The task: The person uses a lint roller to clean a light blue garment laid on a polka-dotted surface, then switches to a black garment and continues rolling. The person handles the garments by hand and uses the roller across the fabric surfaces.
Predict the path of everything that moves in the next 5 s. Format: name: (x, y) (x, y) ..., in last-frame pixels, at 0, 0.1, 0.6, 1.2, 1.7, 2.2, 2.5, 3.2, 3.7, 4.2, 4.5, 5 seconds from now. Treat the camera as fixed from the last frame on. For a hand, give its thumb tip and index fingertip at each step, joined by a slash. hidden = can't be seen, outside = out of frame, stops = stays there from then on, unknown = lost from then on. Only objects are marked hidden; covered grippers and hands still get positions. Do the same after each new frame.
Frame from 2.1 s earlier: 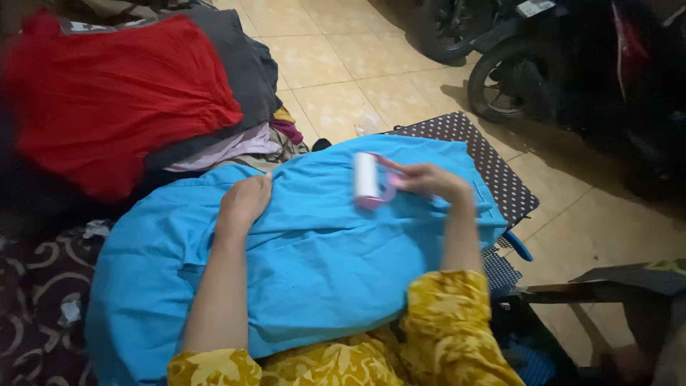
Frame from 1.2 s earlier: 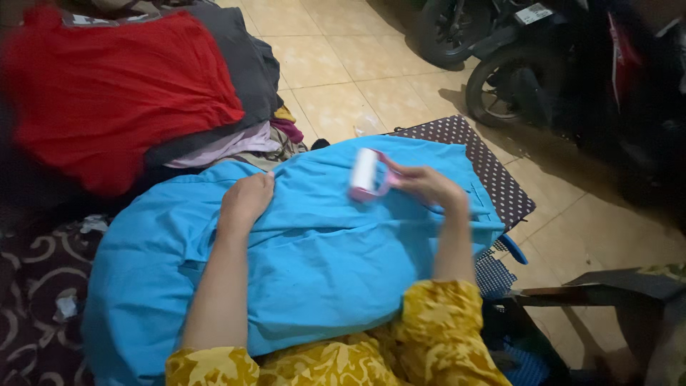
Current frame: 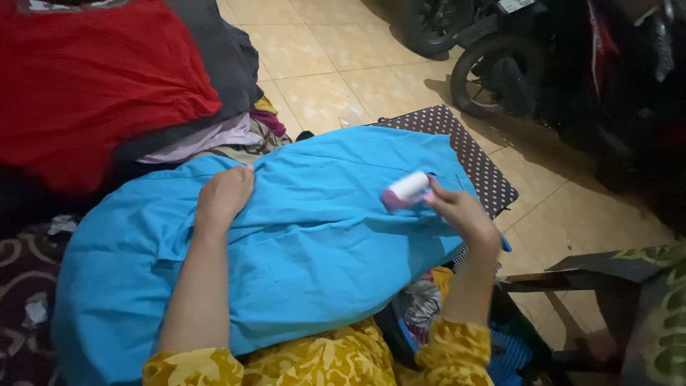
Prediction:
pink lint roller: (415, 197) (397, 172) (407, 189) (406, 140) (424, 178) (425, 177) (430, 181) (449, 197) (438, 149) (445, 168) (445, 162) (432, 237)
right hand: (428, 199)/(429, 182) (406, 175)/(413, 159) (421, 194)/(424, 181) (411, 144)/(419, 145) (432, 181)/(440, 168) (433, 181)/(442, 167) (437, 189)/(447, 181) (456, 204)/(475, 189) (444, 150)/(453, 151) (453, 172)/(464, 167) (452, 167)/(459, 164) (451, 246)/(452, 222)

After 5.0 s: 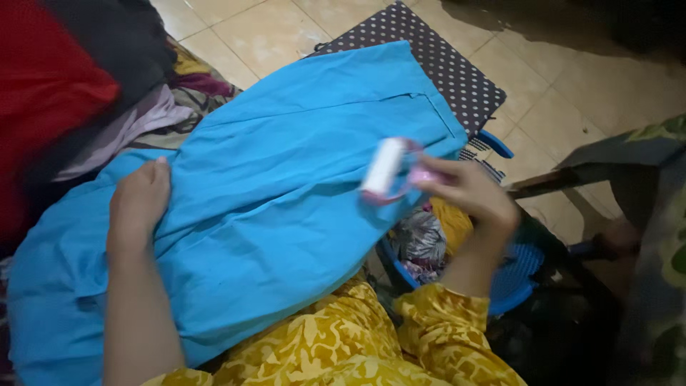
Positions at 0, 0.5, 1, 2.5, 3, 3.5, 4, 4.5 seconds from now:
pink lint roller: (405, 175) (263, 132) (370, 146) (316, 142) stops
right hand: (420, 186)/(421, 155) (275, 142)/(262, 123) (387, 155)/(372, 138) (413, 104)/(408, 83) (416, 100)/(414, 90) (429, 101)/(424, 84) (427, 95)/(428, 67) (445, 89)/(446, 73)

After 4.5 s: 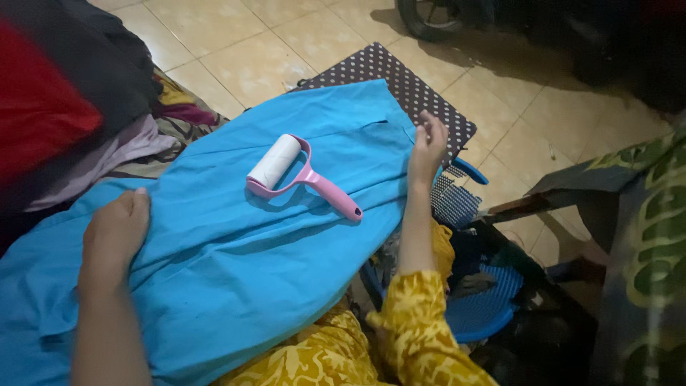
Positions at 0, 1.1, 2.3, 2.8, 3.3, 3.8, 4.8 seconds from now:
pink lint roller: (301, 175) (361, 168) (307, 130) (290, 206) (301, 205) (228, 202) (195, 185)
left hand: (142, 189)/(142, 205) (138, 190)/(140, 202) (136, 190)/(141, 203) (139, 190)/(143, 204) (133, 190)/(140, 203) (137, 190)/(142, 202) (131, 185)/(136, 189)
right hand: (421, 126)/(422, 112) (368, 178)/(371, 166) (311, 142)/(312, 119) (310, 219)/(301, 203) (326, 211)/(313, 200) (256, 208)/(240, 196) (226, 190)/(209, 177)

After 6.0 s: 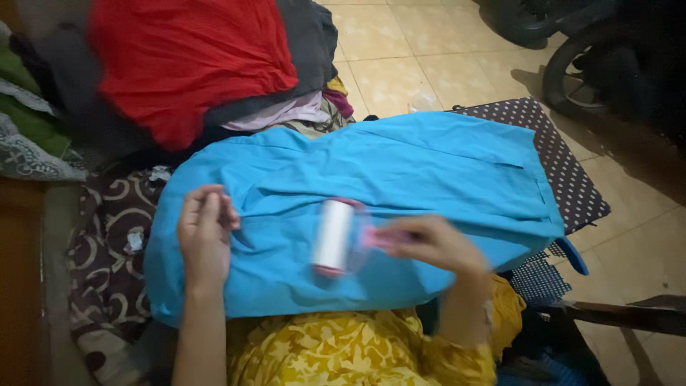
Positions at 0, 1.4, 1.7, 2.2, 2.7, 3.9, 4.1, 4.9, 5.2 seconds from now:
light blue garment: (343, 209) (343, 209) (343, 209) (343, 209) (343, 217) (319, 232) (322, 238) (285, 196) (274, 167)
pink lint roller: (359, 237) (464, 249) (569, 190) (567, 169) (554, 189) stops
left hand: (216, 196)/(222, 189) (279, 219)/(278, 206) (318, 228)/(319, 206) (309, 234)/(309, 213) (294, 328)/(305, 290) (192, 294)/(185, 268) (221, 290)/(187, 251) (125, 197)/(109, 170) (78, 156)/(94, 148)
right hand: (390, 256)/(376, 233) (502, 268)/(494, 244) (575, 210)/(588, 199) (531, 193)/(546, 181) (379, 215)/(376, 208) (354, 107)/(366, 109) (333, 123)/(342, 126) (387, 81)/(372, 49) (371, 58)/(364, 43)

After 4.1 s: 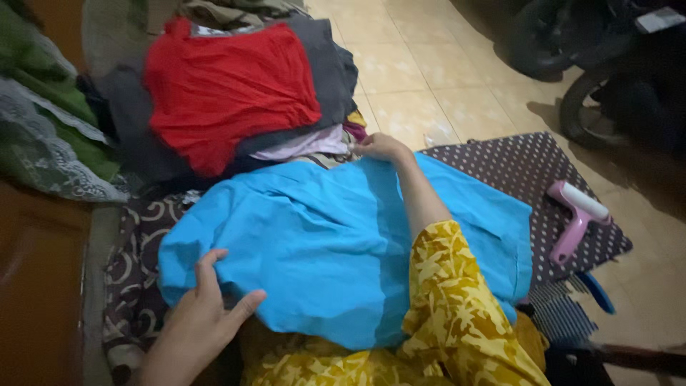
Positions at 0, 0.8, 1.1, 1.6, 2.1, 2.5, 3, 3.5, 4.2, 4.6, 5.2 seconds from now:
light blue garment: (341, 249) (310, 200) (301, 178) (250, 120) (239, 117) (239, 117) (239, 117) hidden hidden hidden hidden
grey and pink bunch of clothes: hidden hidden hidden hidden hidden hidden (524, 310) (492, 306) (570, 301) (567, 278) (567, 278)
navy and lilac patterned cloth: hidden hidden hidden hidden hidden hidden (542, 336) (542, 336) (542, 336) (542, 336) (568, 322)
left hand: (251, 283)/(224, 248) (179, 198)/(168, 177) (145, 166)/(157, 161) (233, 88)/(207, 62) (299, 144)/(288, 136) (408, 226)/(404, 213) (481, 320)/(502, 301) (514, 294)/(516, 289) (510, 284)/(516, 280) (511, 281)/(511, 279) (508, 281)/(509, 280)
right hand: (352, 149)/(361, 152) (399, 108)/(386, 83) (386, 91)/(380, 79) (296, 62)/(305, 33) (306, 129)/(300, 125) (409, 210)/(398, 185) (562, 325)/(550, 311) (475, 316)/(471, 313) (571, 342)/(564, 324) (515, 350)/(519, 347) (559, 347)/(550, 342)

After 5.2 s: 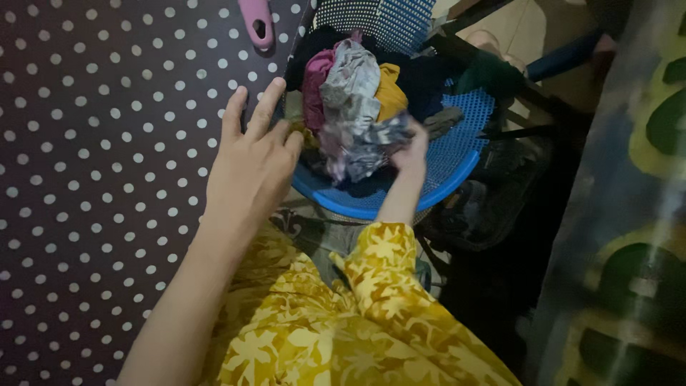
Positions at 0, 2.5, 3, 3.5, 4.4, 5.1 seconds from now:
pale patterned cloth: hidden hidden (360, 151) (386, 140) hidden hidden
grey and white printed garment: hidden (323, 141) (323, 141) (323, 141) (328, 135) (380, 120)
right hand: (408, 113)/(399, 115) (381, 117)/(374, 112) (370, 130)/(358, 128) (404, 114)/(399, 102) (338, 125)/(356, 107) (438, 107)/(431, 86)

